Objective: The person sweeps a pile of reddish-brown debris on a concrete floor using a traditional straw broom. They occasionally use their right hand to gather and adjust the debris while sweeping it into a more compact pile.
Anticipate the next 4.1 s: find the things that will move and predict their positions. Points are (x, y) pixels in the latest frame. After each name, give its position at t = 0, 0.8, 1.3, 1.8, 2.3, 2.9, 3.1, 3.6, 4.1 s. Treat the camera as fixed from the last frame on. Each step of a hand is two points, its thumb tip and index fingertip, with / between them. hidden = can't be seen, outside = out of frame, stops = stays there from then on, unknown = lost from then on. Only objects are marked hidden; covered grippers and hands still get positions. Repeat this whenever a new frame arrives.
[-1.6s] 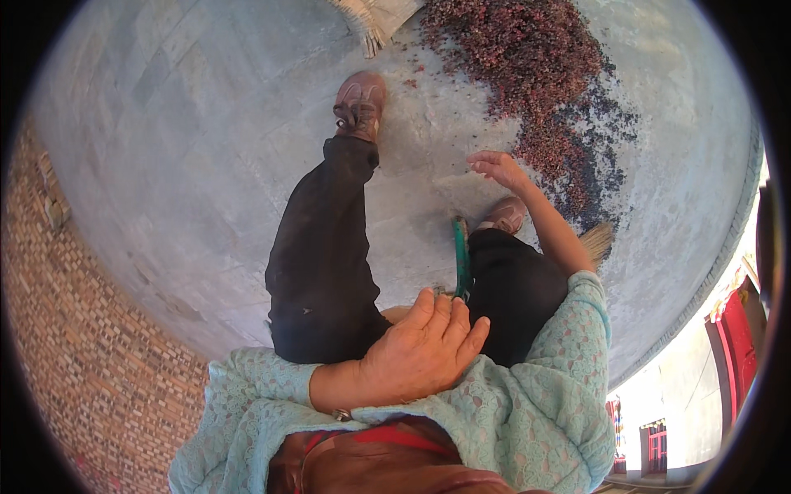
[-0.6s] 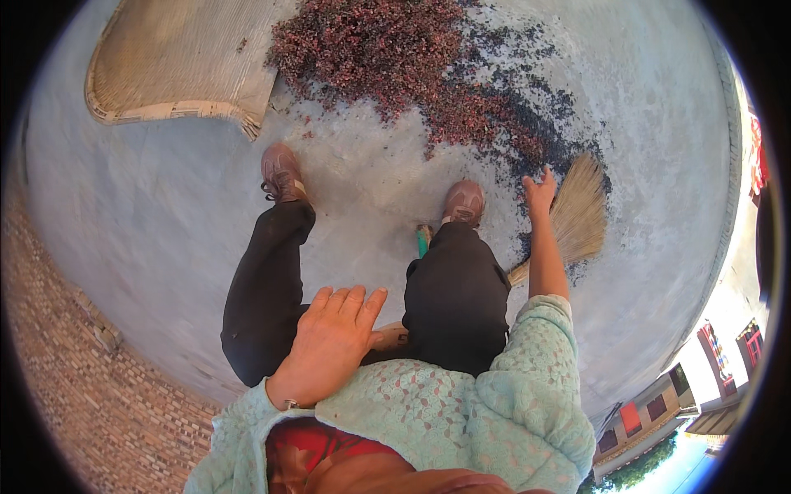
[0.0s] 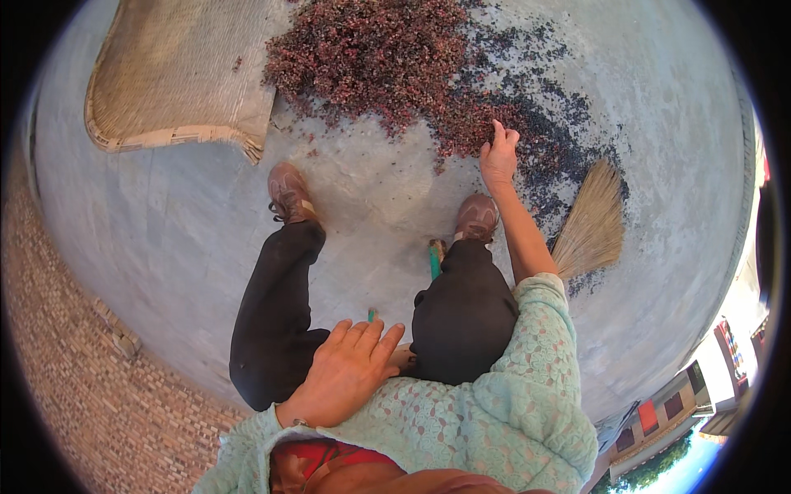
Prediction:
right hand: (490, 145)/(497, 119) (466, 116)/(474, 94) (455, 121)/(459, 96) (419, 143)/(413, 121) (461, 147)/(475, 124) (468, 129)/(474, 113) (528, 129)/(540, 121) (462, 126)/(463, 113) (441, 139)/(436, 129)

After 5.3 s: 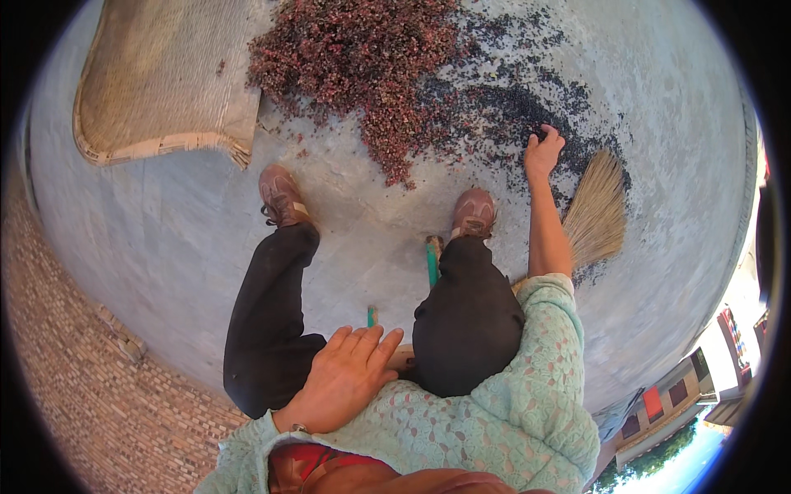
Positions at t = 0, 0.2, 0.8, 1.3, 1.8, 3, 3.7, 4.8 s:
straw hand broom: (592, 222) (592, 222) (592, 222) (592, 222) (592, 222) (592, 222) (566, 231) (559, 226)
pile of reddish-brown debris: (361, 62) (361, 62) (357, 47) (336, 44) (346, 46) stops
left hand: (392, 378)/(399, 333) (393, 377)/(399, 333) (384, 379)/(382, 338) (377, 378)/(371, 338) (385, 339)/(369, 313) (300, 344)/(276, 338) (276, 360)/(262, 350) (245, 369)/(229, 352)
right hand: (533, 135)/(545, 126) (478, 129)/(482, 115) (405, 50)/(433, 19) (350, 89)/(361, 50) (433, 154)/(427, 136) (478, 359)/(504, 310) (528, 273)/(540, 265) (503, 268)/(524, 269)

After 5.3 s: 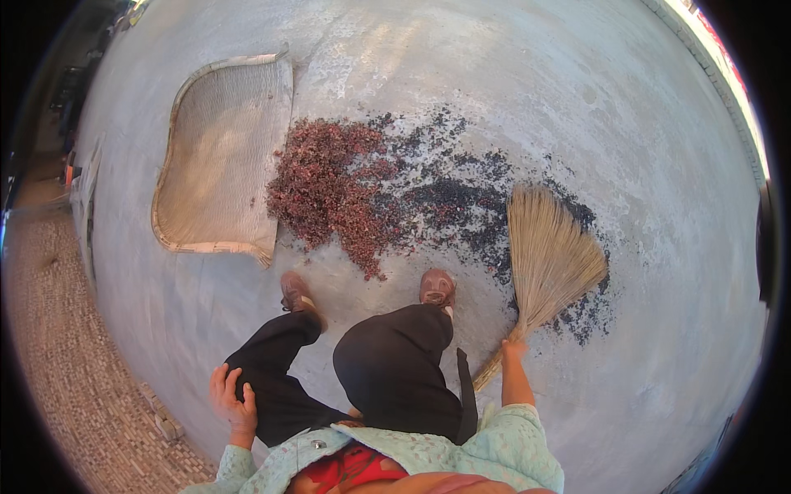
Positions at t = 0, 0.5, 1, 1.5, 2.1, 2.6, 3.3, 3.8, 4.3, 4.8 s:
straw hand broom: (544, 278) (557, 293) (591, 295) (573, 278) (563, 270) (545, 255) (587, 262) (527, 242) (509, 264) (503, 271)
left hand: (246, 387)/(238, 373) (254, 380)/(245, 366) (260, 374)/(248, 361) (259, 377)/(248, 365) stops
right hand: (500, 339)/(517, 343) (536, 366)/(552, 365) (550, 388)/(558, 385) (542, 380)/(552, 371) (525, 354)/(537, 350) (521, 357)/(541, 346) (575, 312)/(569, 313) (514, 288)/(505, 297) (494, 322)/(486, 309) (484, 358)/(458, 337)

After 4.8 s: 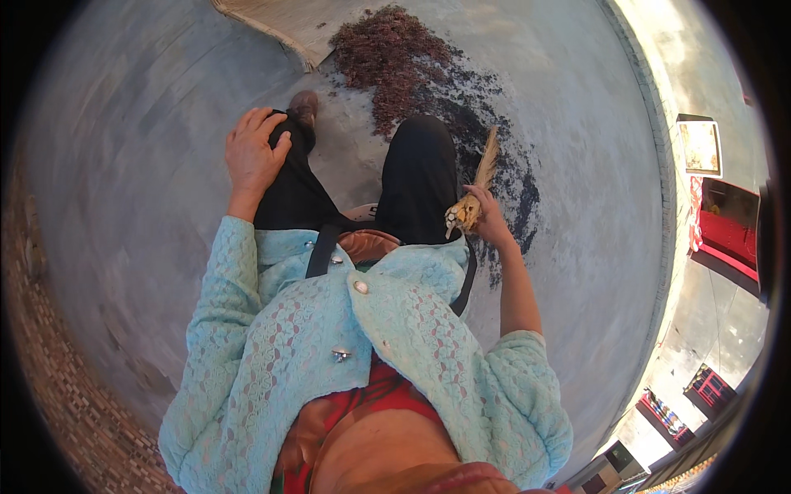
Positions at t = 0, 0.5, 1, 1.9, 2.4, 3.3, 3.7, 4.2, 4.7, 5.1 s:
straw hand broom: (480, 185) (519, 195) (522, 191) (483, 78) (508, 107) (484, 56) (483, 72) (435, 42) (462, 63) (416, 46)
right hand: (468, 221)/(465, 190) (521, 209)/(534, 190) (516, 198)/(522, 184) (471, 88)/(478, 70) (501, 111)/(506, 98) (483, 58)/(490, 39) (476, 76)/(483, 69) (429, 49)/(431, 32) (462, 65)/(465, 49) (410, 52)/(417, 42)

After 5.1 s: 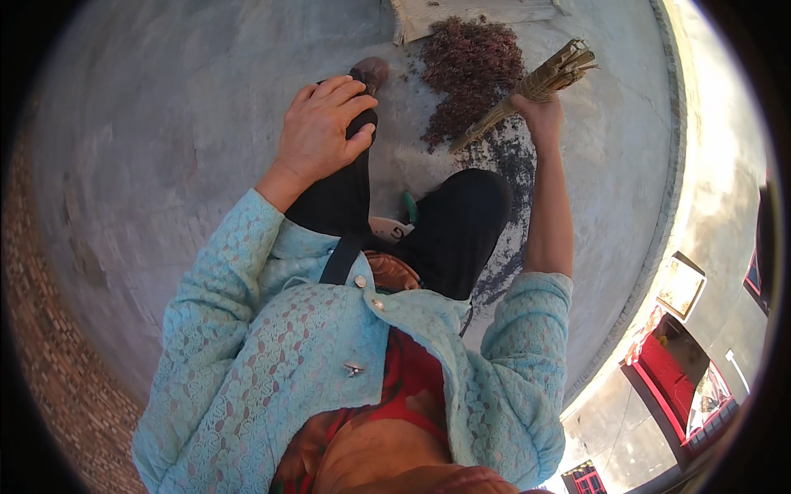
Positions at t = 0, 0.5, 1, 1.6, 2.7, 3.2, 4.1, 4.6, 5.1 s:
straw hand broom: (522, 95) (539, 101) (515, 106) (501, 85) (577, 155) (552, 123) (513, 100) (544, 144) (508, 113)
right hand: (514, 97)/(525, 91) (539, 104)/(551, 89) (509, 108)/(518, 97) (492, 89)/(503, 72) (580, 165)/(592, 146) (540, 123)/(556, 107) (496, 119)/(505, 101) (531, 154)/(541, 145) (496, 130)/(502, 117)

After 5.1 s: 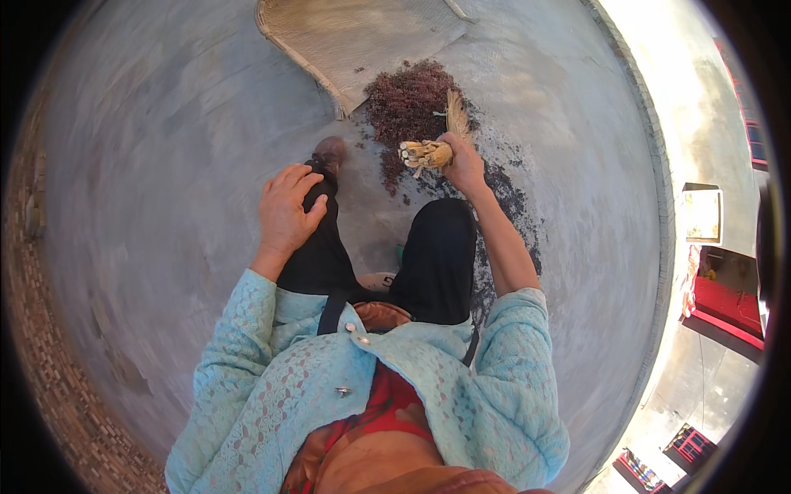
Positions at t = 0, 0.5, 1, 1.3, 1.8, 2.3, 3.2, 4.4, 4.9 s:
straw hand broom: (445, 140) (443, 144) (482, 156) (447, 152) (500, 186) (540, 194) (547, 266) (477, 215) (510, 252)
right hand: (442, 159)/(441, 145) (438, 166)/(439, 149) (474, 173)/(473, 160) (445, 176)/(443, 160) (490, 201)/(494, 189) (534, 204)/(536, 194) (543, 281)/(558, 268) (466, 236)/(477, 219) (507, 269)/(516, 255)

